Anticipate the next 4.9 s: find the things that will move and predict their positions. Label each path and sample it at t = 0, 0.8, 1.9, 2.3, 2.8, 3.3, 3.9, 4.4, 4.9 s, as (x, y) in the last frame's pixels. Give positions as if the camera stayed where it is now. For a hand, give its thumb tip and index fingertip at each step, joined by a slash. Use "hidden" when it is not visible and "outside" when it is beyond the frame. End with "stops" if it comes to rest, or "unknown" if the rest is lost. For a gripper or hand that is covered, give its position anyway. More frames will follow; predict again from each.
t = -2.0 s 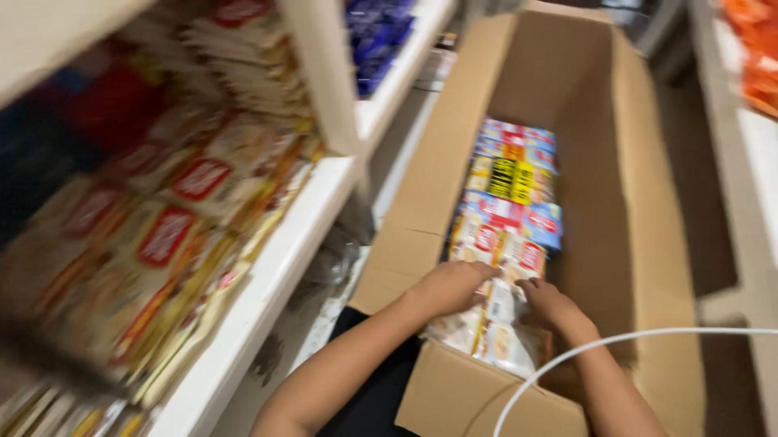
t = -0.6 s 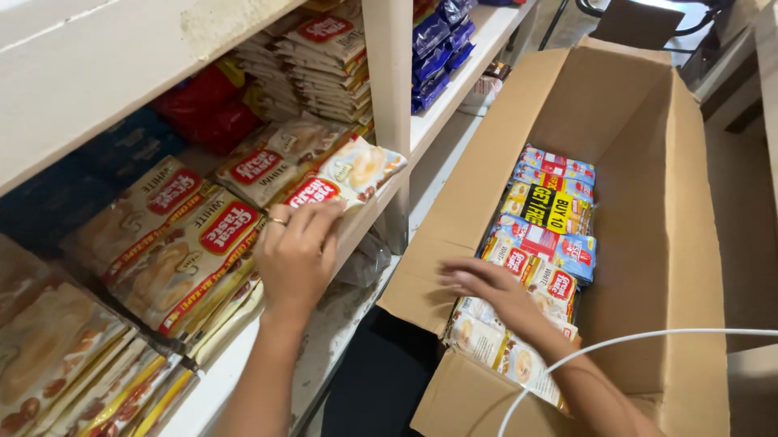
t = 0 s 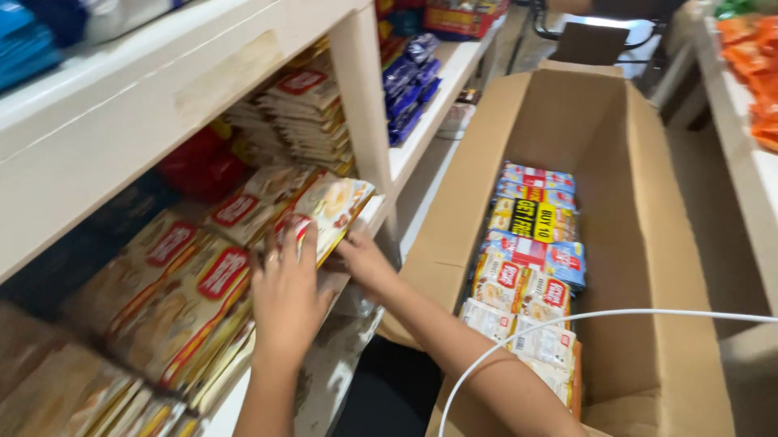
Great Taste White coffee sachet bundle: (319, 216) (386, 247) (437, 313) (431, 311) (460, 306) (468, 310) (471, 308) (465, 311) (523, 362)
left hand: (336, 281)/(315, 226) (371, 318)/(372, 265) (396, 339)/(392, 317) (374, 325)/(385, 321) (408, 305)/(410, 286) (420, 300)/(402, 279) (466, 312)/(463, 282) (430, 311)/(416, 288) (414, 378)/(420, 360)
right hand: (329, 239)/(318, 237) (418, 274)/(436, 240) (446, 320)/(434, 275) (477, 286)/(466, 294) (509, 297)/(490, 292) (510, 300)/(499, 295) (538, 287)/(504, 289) (521, 294)/(520, 280) (618, 297)/(630, 293)

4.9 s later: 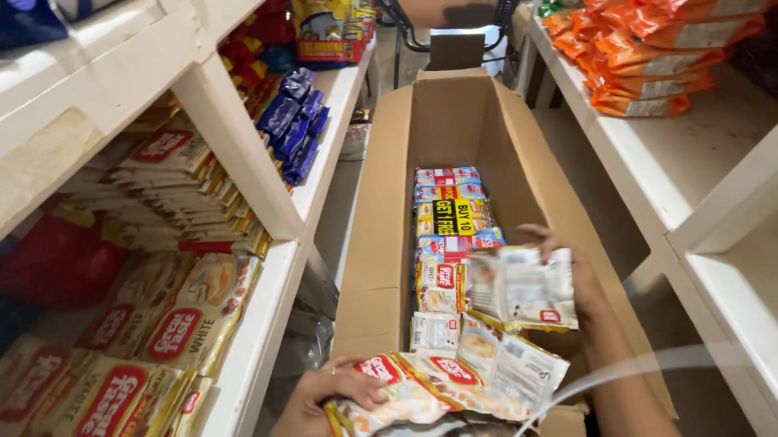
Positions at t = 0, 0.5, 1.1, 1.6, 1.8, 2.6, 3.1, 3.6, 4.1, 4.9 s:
Great Taste White coffee sachet bundle: (456, 364) (464, 352) (428, 273) (467, 234) (473, 248) (455, 265) stops
yellowish Great Taste coffee sachet bundle: (73, 395) (73, 395) (73, 395) (73, 395) (73, 395) (73, 395) (73, 395) (73, 395) (73, 395) (164, 399)
left hand: (367, 411)/(368, 391) (395, 351)/(413, 320) (384, 273)/(369, 246) (424, 231)/(423, 220) (451, 247)/(414, 212) (452, 266)/(443, 236) (453, 289)/(450, 273) (408, 331)/(410, 302) (200, 388)/(148, 368) (259, 417)/(247, 373)
right hand: (530, 269)/(538, 262) (449, 315)/(433, 307) (476, 289)/(474, 245) (511, 224)/(501, 228) (494, 250)/(503, 236) (487, 291)/(482, 283) (489, 304)/(494, 304) (484, 319)/(471, 304) (469, 318)/(453, 301) (305, 388)/(269, 380)

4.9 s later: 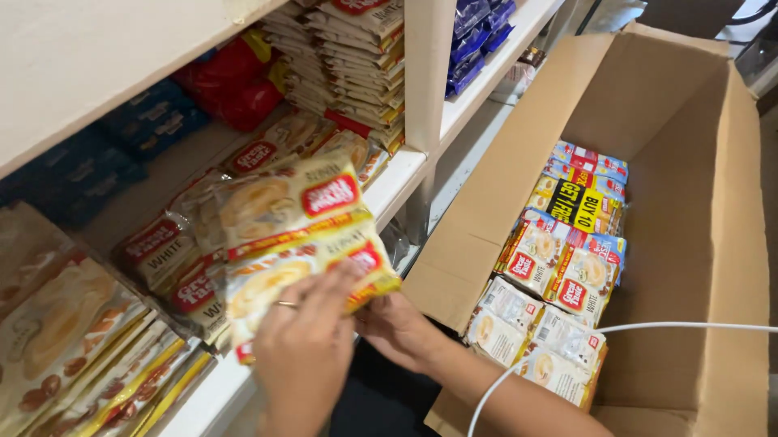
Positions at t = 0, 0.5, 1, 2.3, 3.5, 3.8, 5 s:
yellowish Great Taste coffee sachet bundle: (298, 249) (377, 241) (529, 284) (559, 351) (582, 257) (584, 255) (582, 225)
left hand: (334, 306)/(341, 263) (317, 390)/(337, 374) (421, 275)/(452, 266) (510, 316)/(513, 291) (557, 249)/(542, 205) (559, 250)/(543, 202) (536, 242)/(537, 240)
right hand: (378, 303)/(344, 278) (454, 249)/(423, 236) (622, 285)/(580, 266) (623, 394)/(603, 364) (611, 264)/(586, 268) (612, 271)/(610, 259) (604, 260)/(618, 241)

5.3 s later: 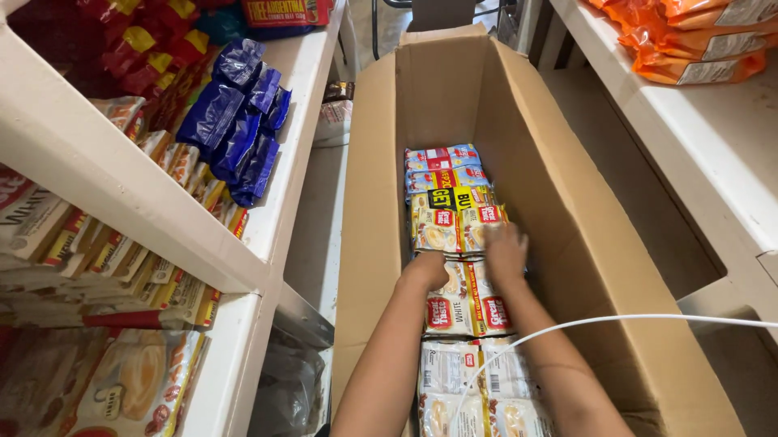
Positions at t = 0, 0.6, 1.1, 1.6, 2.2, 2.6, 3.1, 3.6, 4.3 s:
Great Taste White coffee sachet bundle: (97, 386) (97, 386) (97, 386) (97, 386) (103, 375) (177, 404) (403, 376) (446, 309) (521, 291)
left hand: (439, 274)/(442, 267) (440, 270)/(444, 263) (442, 296)/(455, 276) outside outside/(131, 421) outside outside/(294, 412) (415, 376)/(380, 330) (546, 399)/(531, 337)
right hand: (485, 244)/(483, 225) (474, 260)/(466, 246) (484, 343)/(466, 331) (460, 409)/(434, 382) (452, 425)/(425, 396) (420, 421)/(405, 401) (494, 396)/(463, 388) (492, 313)/(477, 297) (534, 313)/(511, 301)

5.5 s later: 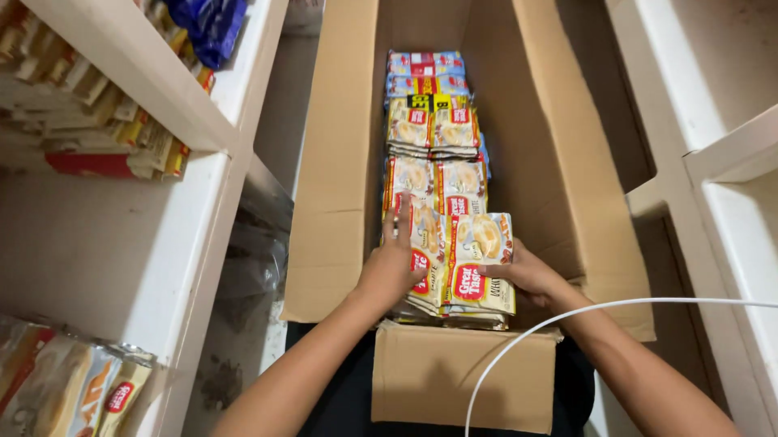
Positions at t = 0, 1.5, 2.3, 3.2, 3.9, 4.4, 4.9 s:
Great Taste White coffee sachet bundle: (452, 265) (432, 273) (431, 209) (432, 230) (432, 236) (468, 121) (425, 169)
left hand: (425, 274)/(397, 196) (413, 308)/(423, 255) (420, 191)/(388, 156) (417, 213)/(411, 182) (419, 207)/(412, 176) (416, 179)/(383, 154) (415, 191)/(383, 158)
right hand: (478, 269)/(479, 241) (475, 273)/(492, 252) (462, 210)/(457, 190) (463, 233)/(464, 218) (462, 238)/(460, 230) (505, 129)/(505, 112) (475, 186)/(478, 165)

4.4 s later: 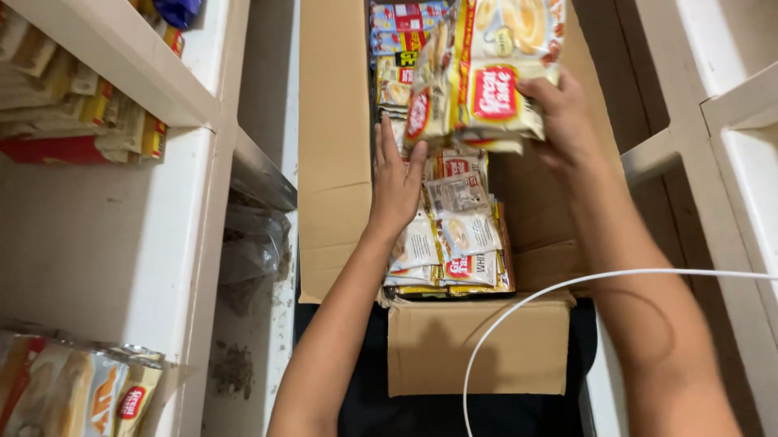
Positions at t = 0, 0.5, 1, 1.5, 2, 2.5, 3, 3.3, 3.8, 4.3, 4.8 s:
Great Taste White coffee sachet bundle: (486, 73) (432, 132) (421, 137) (437, 135) stops
Great Taste White coffee sachet strip: (445, 237) (445, 237) (406, 233) (285, 193) (534, 113) (570, 196) (598, 100) (665, 94) (548, 240) (505, 112) (562, 118)
left hand: (424, 144)/(385, 117) (423, 157)/(385, 121) (425, 169)/(393, 125) (435, 182)/(421, 142) (484, 248)/(461, 154) (494, 175)/(497, 157) (488, 190)/(445, 135) (454, 206)/(454, 189) (466, 160)/(468, 155) outside (494, 172)/(452, 92)
right hand: (522, 83)/(521, 63) (480, 150)/(483, 127) (462, 206)/(480, 195) (489, 188)/(486, 171) (585, 87)/(585, 77) (582, 121)/(560, 99) (690, 6)/outside outside (537, 172)/(532, 103) (573, 64)/(591, 21) outside

